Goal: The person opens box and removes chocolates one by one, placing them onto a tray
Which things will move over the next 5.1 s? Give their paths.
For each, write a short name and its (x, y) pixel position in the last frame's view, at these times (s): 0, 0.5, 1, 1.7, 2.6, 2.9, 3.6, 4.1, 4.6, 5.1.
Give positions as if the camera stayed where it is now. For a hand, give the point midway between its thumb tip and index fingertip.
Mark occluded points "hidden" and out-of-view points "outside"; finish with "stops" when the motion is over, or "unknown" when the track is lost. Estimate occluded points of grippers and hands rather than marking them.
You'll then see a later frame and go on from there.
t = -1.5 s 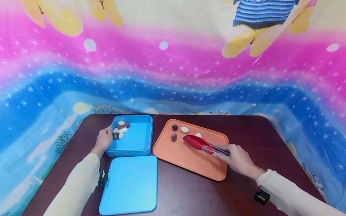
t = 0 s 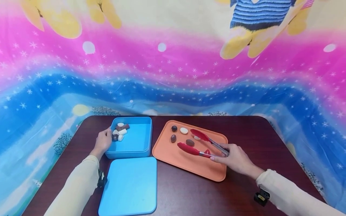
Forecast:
red-tipped metal tongs: (204, 147) (198, 143) (187, 143) (173, 140) (161, 140) (158, 140) (146, 138) (138, 141) (136, 140) (135, 140)
right hand: (215, 151) (210, 150) (197, 150) (185, 151) (171, 147) (168, 148) (153, 141) (146, 144) (143, 145) (143, 146)

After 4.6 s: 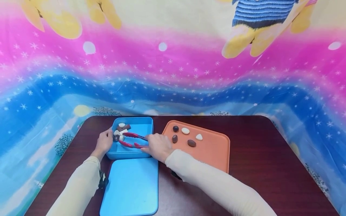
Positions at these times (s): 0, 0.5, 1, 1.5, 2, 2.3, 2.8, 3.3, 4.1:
red-tipped metal tongs: (137, 140) (136, 140) (138, 140) (140, 140) (141, 140) (144, 138) (148, 139) (153, 140) (168, 145)
white heart-shaped chocolate: (122, 138) (122, 138) (123, 138) (125, 137) (125, 135) (126, 132) (129, 131) (131, 133) (145, 136)
right hand: (145, 145) (145, 147) (147, 147) (148, 147) (149, 143) (152, 142) (156, 143) (160, 145) (176, 151)

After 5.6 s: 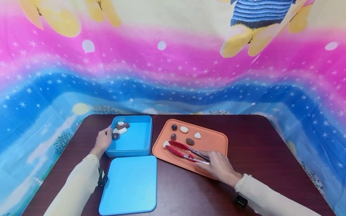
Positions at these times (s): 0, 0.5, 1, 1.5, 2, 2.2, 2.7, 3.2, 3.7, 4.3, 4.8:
red-tipped metal tongs: (190, 154) (191, 154) (193, 156) (192, 157) (194, 157) (192, 156) (181, 149) (167, 145) (156, 141) (143, 136) (137, 139)
right hand: (197, 158) (198, 159) (200, 161) (200, 161) (199, 160) (198, 159) (187, 153) (174, 152) (163, 148) (149, 139) (142, 141)

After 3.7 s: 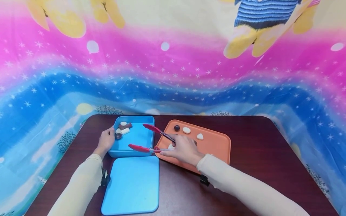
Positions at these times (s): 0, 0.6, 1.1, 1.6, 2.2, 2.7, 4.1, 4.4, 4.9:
red-tipped metal tongs: (159, 142) (146, 137) (140, 139) (135, 139) (135, 139) (135, 139) (146, 137) (148, 137) (155, 139)
dark round chocolate: (118, 136) (118, 136) (118, 136) (118, 136) (119, 136) (119, 136) (127, 130) (129, 129) (134, 131)
right hand: (166, 149) (151, 139) (145, 141) (141, 142) (140, 142) (141, 142) (154, 141) (157, 141) (163, 145)

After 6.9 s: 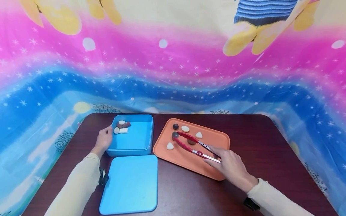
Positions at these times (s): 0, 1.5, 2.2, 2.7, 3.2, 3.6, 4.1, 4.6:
red-tipped metal tongs: (200, 148) (207, 159) (206, 158) (201, 153) (192, 147) (186, 142) (176, 138) (166, 138)
dark round chocolate: (175, 136) (183, 149) (182, 149) (182, 149) (182, 149) (182, 149) (182, 149) hidden
right hand: (207, 154) (216, 165) (215, 163) (210, 158) (199, 150) (193, 146) (184, 148) (171, 146)

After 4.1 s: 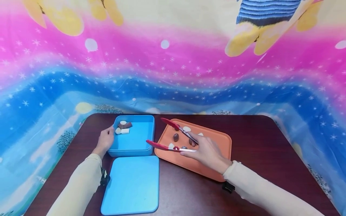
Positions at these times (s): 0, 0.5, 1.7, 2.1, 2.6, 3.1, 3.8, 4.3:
red-tipped metal tongs: (178, 139) (167, 139) (145, 136) (143, 136) (140, 136) (143, 136) (150, 137) (155, 139)
white rectangular chocolate: (125, 131) (125, 131) (125, 131) (125, 131) (124, 132) (126, 131) (131, 132) (135, 132)
right hand: (186, 149) (172, 146) (148, 137) (146, 138) (146, 139) (149, 138) (157, 142) (162, 144)

